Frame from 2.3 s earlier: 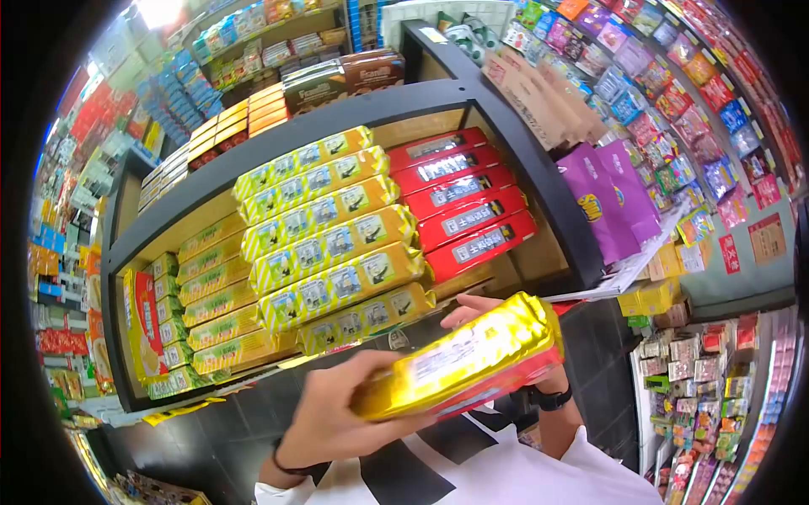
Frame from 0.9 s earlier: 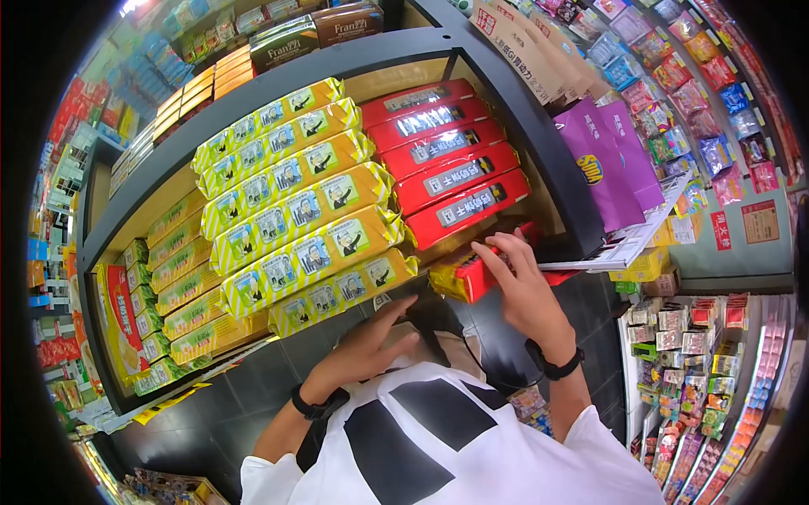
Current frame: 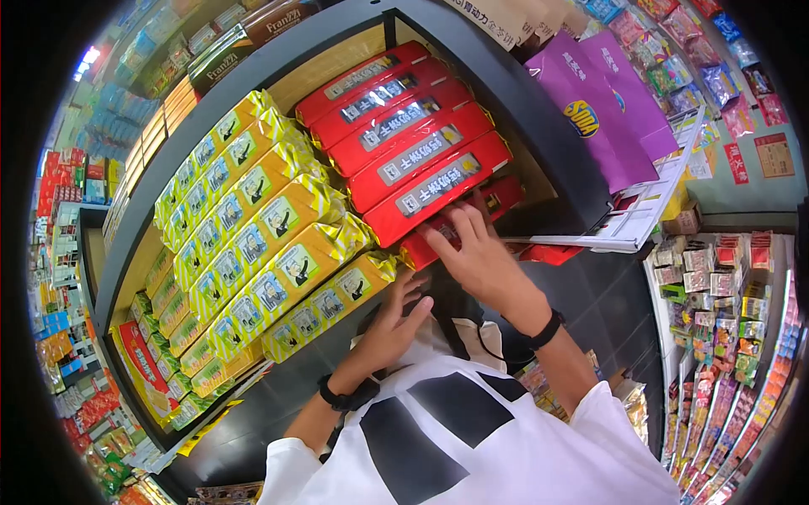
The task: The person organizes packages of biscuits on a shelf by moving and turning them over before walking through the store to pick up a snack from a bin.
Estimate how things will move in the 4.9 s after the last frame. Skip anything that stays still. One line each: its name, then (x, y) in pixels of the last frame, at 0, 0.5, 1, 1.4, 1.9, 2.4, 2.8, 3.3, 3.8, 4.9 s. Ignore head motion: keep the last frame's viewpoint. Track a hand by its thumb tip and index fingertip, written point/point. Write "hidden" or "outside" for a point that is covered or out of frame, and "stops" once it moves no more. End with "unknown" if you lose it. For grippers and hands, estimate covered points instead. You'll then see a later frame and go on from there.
red and gold biscuit pack: (461, 223) (461, 218) (481, 231) (500, 258) (504, 248) (509, 249) (574, 310) (537, 290) (529, 272) (542, 255)
left hand: (429, 306)/(415, 268) (422, 298)/(412, 269) (427, 304)/(415, 262) (436, 301)/(423, 260) (430, 310)/(426, 286) (432, 353)/(429, 334) (488, 304)/(506, 275) (469, 259)/(508, 229) (468, 257)/(499, 223) (443, 252)/(482, 221)
right hand: (449, 255)/(426, 231) (452, 259)/(418, 240) (445, 255)/(415, 242) (452, 249)/(437, 228) (459, 271)/(437, 250) (456, 261)/(422, 251) (466, 279)/(489, 240) (465, 253)/(487, 220) (460, 239)/(471, 220) (459, 252)/(492, 216)

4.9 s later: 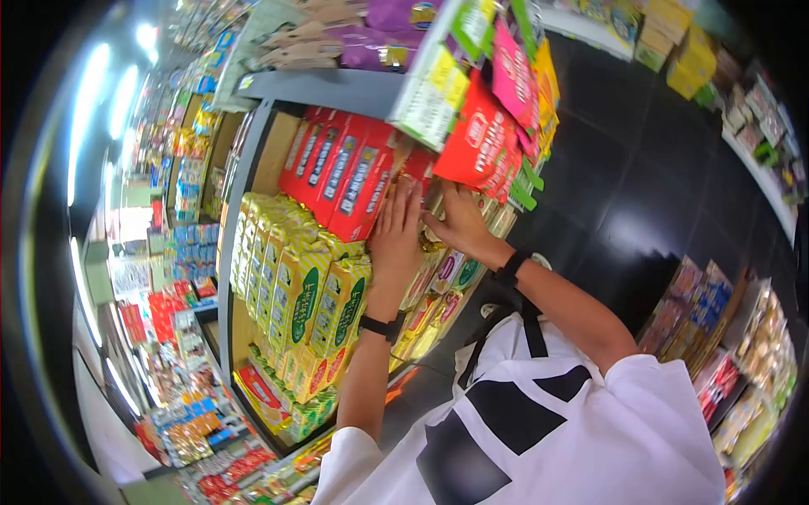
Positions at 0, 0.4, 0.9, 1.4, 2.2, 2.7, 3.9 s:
red and gold biscuit pack: (404, 183) (405, 197) (410, 205) (404, 216) stops
red and gold biscuit pack: (263, 394) (263, 394) (263, 394) (254, 391) (314, 310) (419, 241) (395, 183)
left hand: (411, 224)/(416, 184) (414, 228)/(410, 194) (409, 338)/(393, 315) (264, 399)/(247, 415) (308, 373)/(279, 352) (420, 293)/(401, 272) (413, 271)/(360, 256)
right hand: (423, 217)/(438, 173) (413, 197)/(410, 146) (391, 175)/(404, 139) (401, 211)/(401, 153) (369, 304)/(348, 285) (400, 253)/(398, 228) (403, 211)/(355, 212)

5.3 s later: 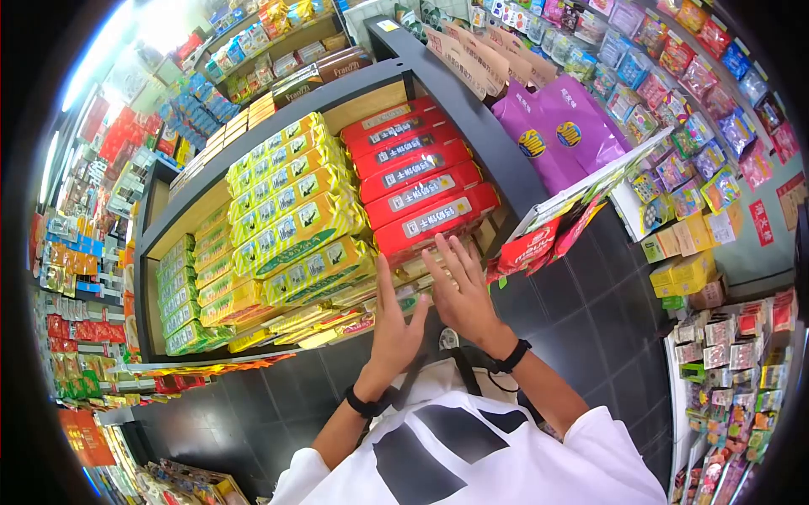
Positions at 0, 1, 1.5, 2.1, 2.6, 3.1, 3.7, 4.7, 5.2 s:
left hand: (422, 297)/(381, 256) (339, 452)/(342, 449) outside (406, 500)/(409, 500) (372, 471)/(374, 469) (364, 488)/(366, 486) (312, 489)/(314, 486) (303, 500)/(306, 498) (253, 480)/(255, 477)
right hand: (442, 285)/(427, 252) (536, 392)/(532, 395) (497, 434)/(495, 438) (516, 443)/(519, 447) (486, 398)/(487, 403) (467, 383)/(471, 383) (412, 426)/(416, 423) (277, 419)/(286, 419) (250, 351)/(259, 343)

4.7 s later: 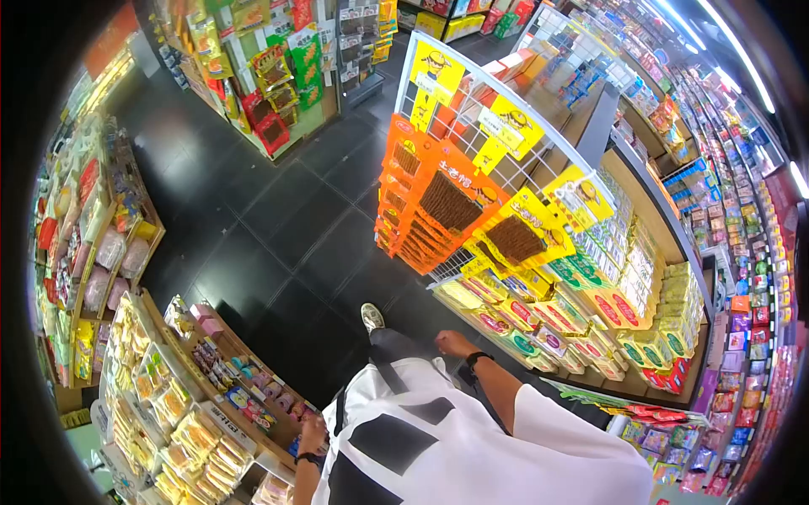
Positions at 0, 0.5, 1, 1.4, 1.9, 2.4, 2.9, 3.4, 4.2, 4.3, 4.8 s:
left hand: (322, 416)/(322, 414) (290, 346)/(293, 344) (263, 380)/(267, 376) (266, 410)/(269, 408) (299, 417)/(299, 413) (381, 414)/(379, 412) (486, 457)/(484, 454) (527, 459)/(522, 457) (591, 476)/(588, 472) (589, 478)/(586, 474) (603, 480)/(601, 476)
right hand: (434, 340)/(438, 347) (511, 282)/(517, 284) (505, 270)/(511, 272) (481, 299)/(482, 297) (431, 460)/(434, 460) (463, 482)/(460, 479) outside outside outside outside outside

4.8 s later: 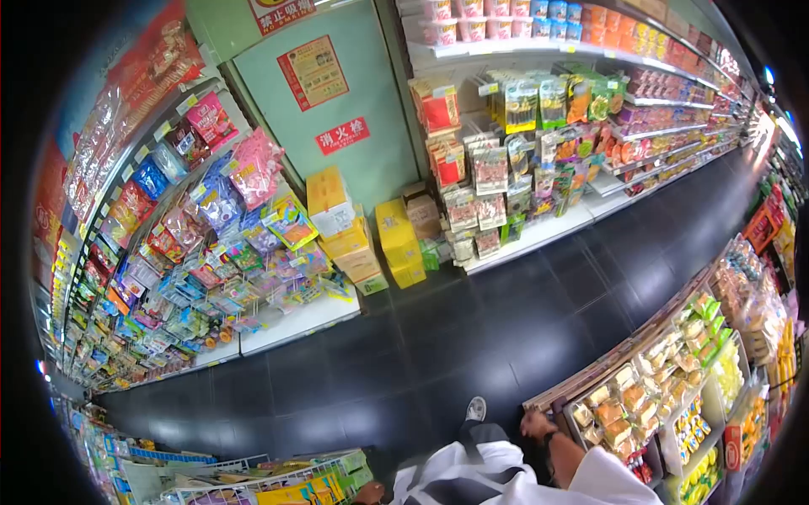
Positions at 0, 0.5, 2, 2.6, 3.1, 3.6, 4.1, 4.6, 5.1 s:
left hand: (390, 484)/(389, 485) (413, 402)/(413, 404) (395, 395)/(394, 393) (424, 426)/(426, 422) (449, 399)/(449, 397) (459, 378)/(458, 377) (529, 442)/(528, 438) outside outside
right hand: (522, 423)/(520, 430) (533, 390)/(531, 390) (456, 494)/(454, 493) outside outside outside outside/(415, 503) outside outside

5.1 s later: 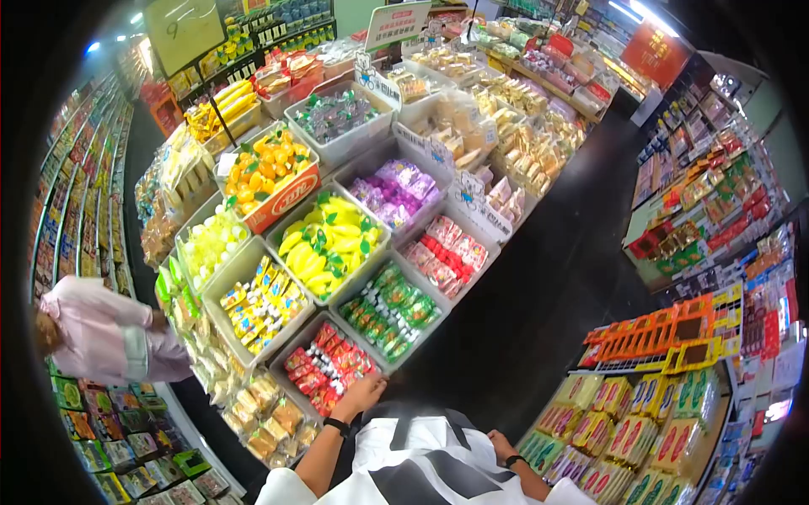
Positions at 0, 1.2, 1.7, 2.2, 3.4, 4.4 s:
left hand: (385, 384)/(386, 379) (535, 243)/(531, 242) (508, 182)/(501, 179) (495, 177)/(492, 175) (507, 201)/(500, 195) (532, 193)/(531, 184)
right hand: (487, 437)/(486, 437) (565, 348)/(564, 346) (546, 383)/(544, 385) (589, 253)/(588, 254) (532, 184)/(523, 178) (605, 256)/(602, 255)

